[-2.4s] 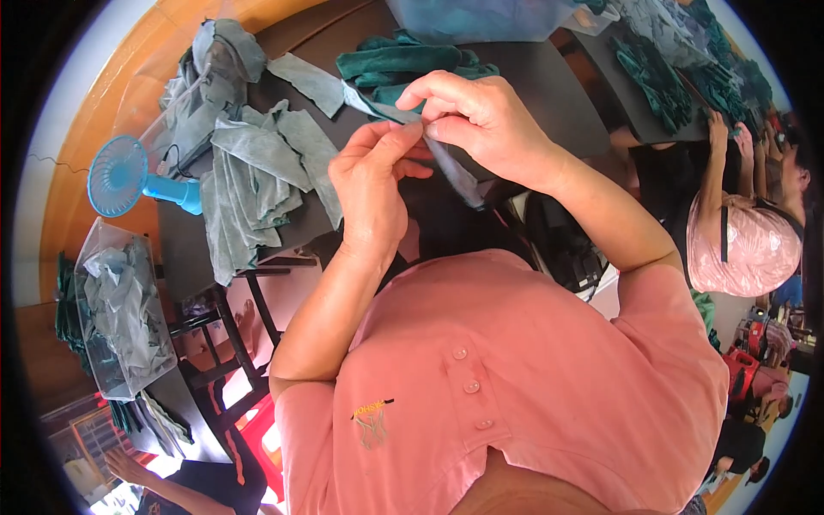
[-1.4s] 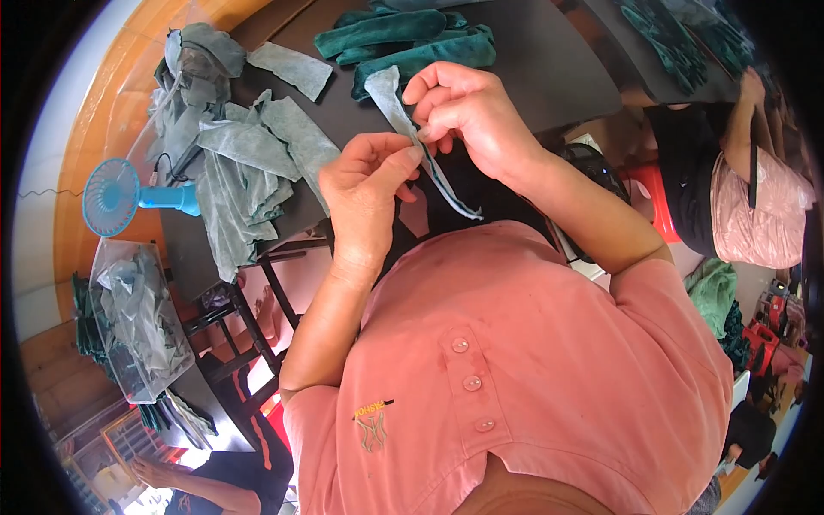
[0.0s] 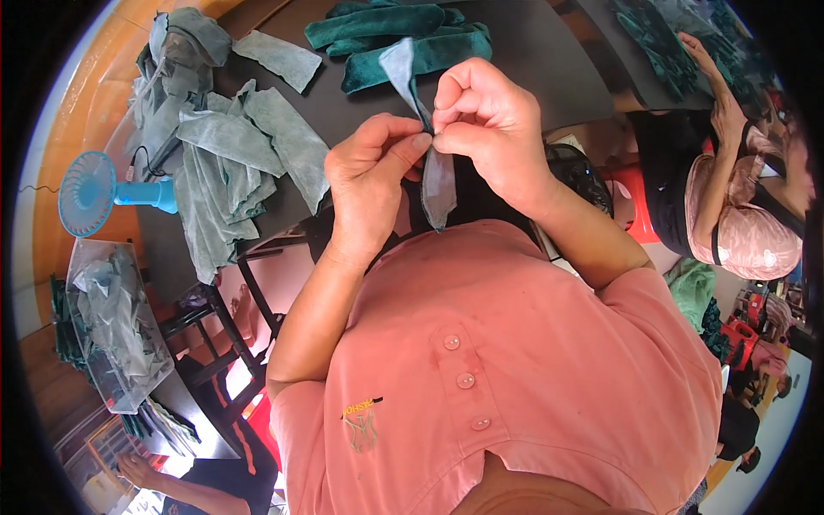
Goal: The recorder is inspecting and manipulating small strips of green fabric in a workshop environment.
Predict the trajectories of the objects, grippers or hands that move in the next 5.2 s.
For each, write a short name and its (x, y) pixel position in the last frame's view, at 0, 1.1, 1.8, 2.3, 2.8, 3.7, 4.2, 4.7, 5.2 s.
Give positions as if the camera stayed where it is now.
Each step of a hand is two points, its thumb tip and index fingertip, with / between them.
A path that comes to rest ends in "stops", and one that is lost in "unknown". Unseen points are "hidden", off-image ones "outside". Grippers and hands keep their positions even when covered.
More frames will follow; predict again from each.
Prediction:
grey-green fabric strip with velvet lining: (429, 133) (430, 130) (432, 135) (432, 91) (443, 188) (445, 142) (462, 148) (484, 157) (432, 115)
left hand: (430, 139)/(424, 133) (415, 128)/(415, 132) (418, 133)/(420, 124) (431, 144)/(435, 138) (444, 169)/(448, 155) (427, 141)/(432, 132) (441, 131)/(446, 127) (461, 156)/(487, 118) (407, 137)/(429, 95)
right hand: (442, 130)/(445, 107) (447, 136)/(459, 114) (448, 139)/(454, 121) (431, 142)/(408, 129) (467, 171)/(476, 165) (454, 108)/(465, 110) (463, 174)/(473, 162) (472, 92)/(498, 84) (436, 136)/(447, 135)

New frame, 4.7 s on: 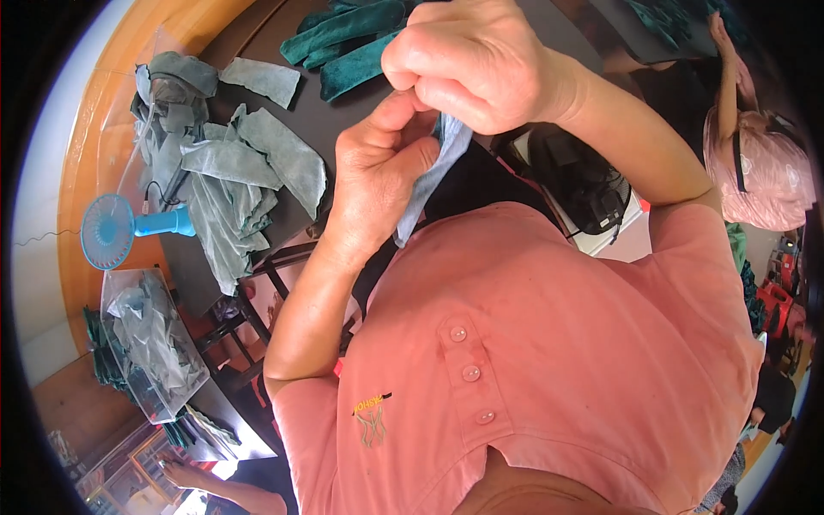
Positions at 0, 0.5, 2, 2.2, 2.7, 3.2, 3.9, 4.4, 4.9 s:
grey-green fabric strip with velvet lining: (449, 139) (401, 108) (417, 138) (417, 144) (412, 136) (420, 149) (417, 151) (397, 125) (402, 94)
left hand: (437, 142)/(453, 100) (384, 133)/(395, 89) (407, 149)/(404, 128) (409, 158)/(426, 127) (402, 155)/(407, 127) (412, 158)/(415, 136) (414, 155)/(422, 132) (399, 132)/(395, 114) (403, 100)/(394, 86)
right hand: (412, 79)/(430, 65) (405, 128)/(420, 124) (444, 137)/(441, 131) (445, 159)/(440, 148) (422, 160)/(422, 145) (437, 107)/(425, 105) (440, 137)/(443, 128) (429, 123)/(413, 105) (425, 100)/(416, 67)

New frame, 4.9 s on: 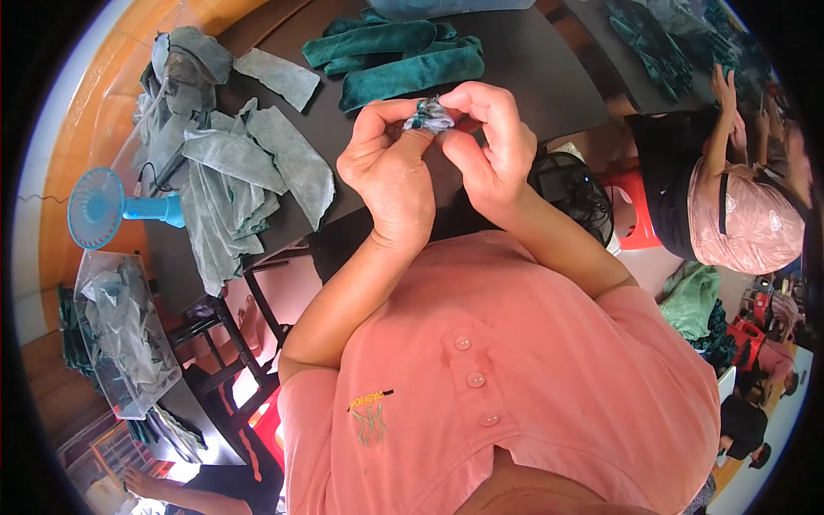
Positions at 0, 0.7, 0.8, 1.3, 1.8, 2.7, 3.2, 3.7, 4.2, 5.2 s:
grey-green fabric strip with velvet lining: (429, 117) (431, 121) (431, 127) (443, 179) (453, 203) (458, 204) (490, 240) (474, 236) (471, 242) (463, 220)
left hand: (428, 123)/(422, 108) (430, 128)/(431, 113) (430, 130)/(435, 122) (435, 181)/(455, 180) (427, 203)/(459, 206) (437, 203)/(470, 197) (461, 259)/(493, 244) (436, 234)/(470, 255) (449, 224)/(483, 245) (438, 217)/(479, 223)
right hand: (449, 127)/(451, 95) (457, 110)/(449, 98) (452, 115)/(445, 110) (455, 153)/(445, 158) (469, 164)/(451, 165) (482, 206)/(456, 197) (480, 241)/(450, 213) (484, 253)/(444, 219) (489, 228)/(465, 234) (486, 232)/(469, 212)

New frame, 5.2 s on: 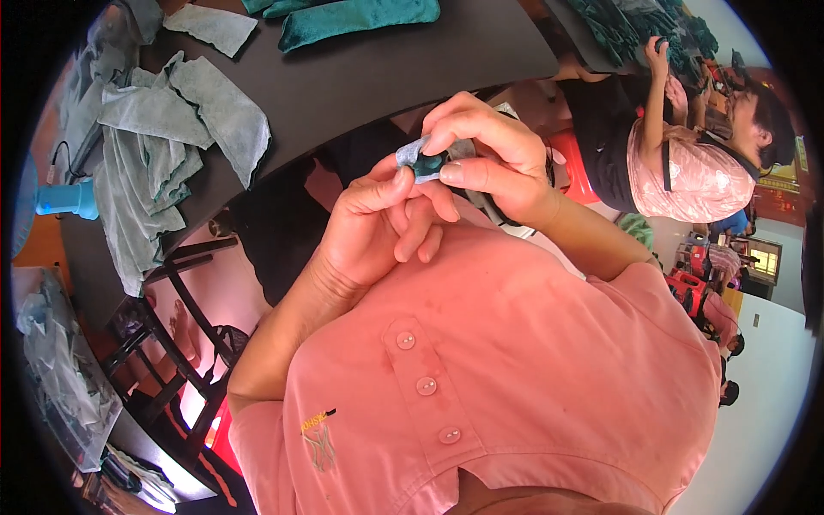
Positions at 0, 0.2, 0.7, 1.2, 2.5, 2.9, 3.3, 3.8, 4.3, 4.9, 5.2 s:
grey-green fabric strip with velvet lining: (424, 161) (443, 166) (444, 210) (407, 167) (368, 119) (363, 136) (375, 136) (399, 165) (418, 162) (444, 145) (443, 127)
left hand: (395, 159)/(440, 165) (407, 168)/(451, 172) (428, 238)/(457, 219) (408, 204)/(418, 223) (344, 143)/(397, 143) (341, 144)/(387, 178) (368, 157)/(402, 182) (377, 181)/(400, 214) (422, 213)/(418, 201) (418, 178)/(411, 164) (412, 155)/(421, 137)
right hand: (451, 173)/(432, 150) (439, 182)/(422, 165) (442, 206)/(391, 179) (351, 214)/(328, 195) (404, 133)/(410, 111) (405, 176)/(416, 141) (423, 169)/(441, 156) (426, 200)/(428, 198) (457, 193)/(461, 191) (459, 182)/(470, 179) (449, 153)/(460, 158)

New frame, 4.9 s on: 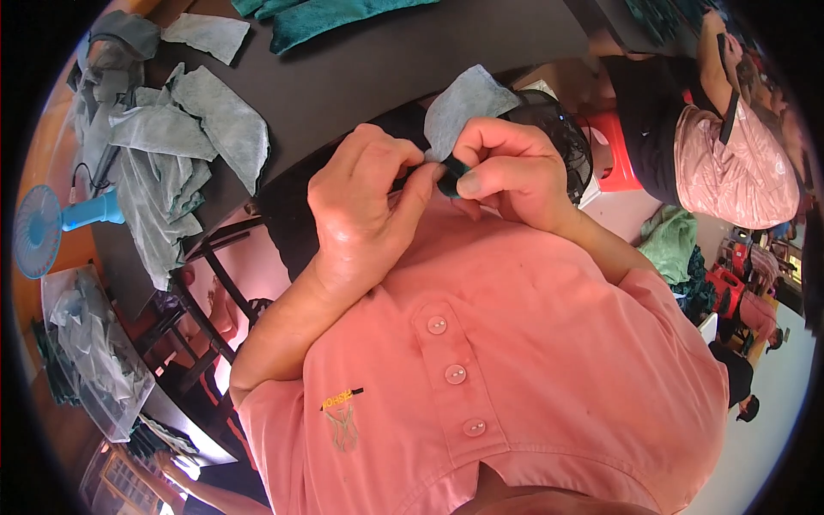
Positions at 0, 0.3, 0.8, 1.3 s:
grey-green fabric strip with velvet lining: (451, 142) (449, 122) (428, 116) (449, 101)
left hand: (426, 176)/(414, 165) (419, 152)/(424, 135) (368, 128)/(397, 126) (441, 136)/(423, 135)
right hand: (467, 183)/(481, 178) (453, 152)/(468, 157) (479, 145)/(487, 150) (476, 133)/(484, 115)

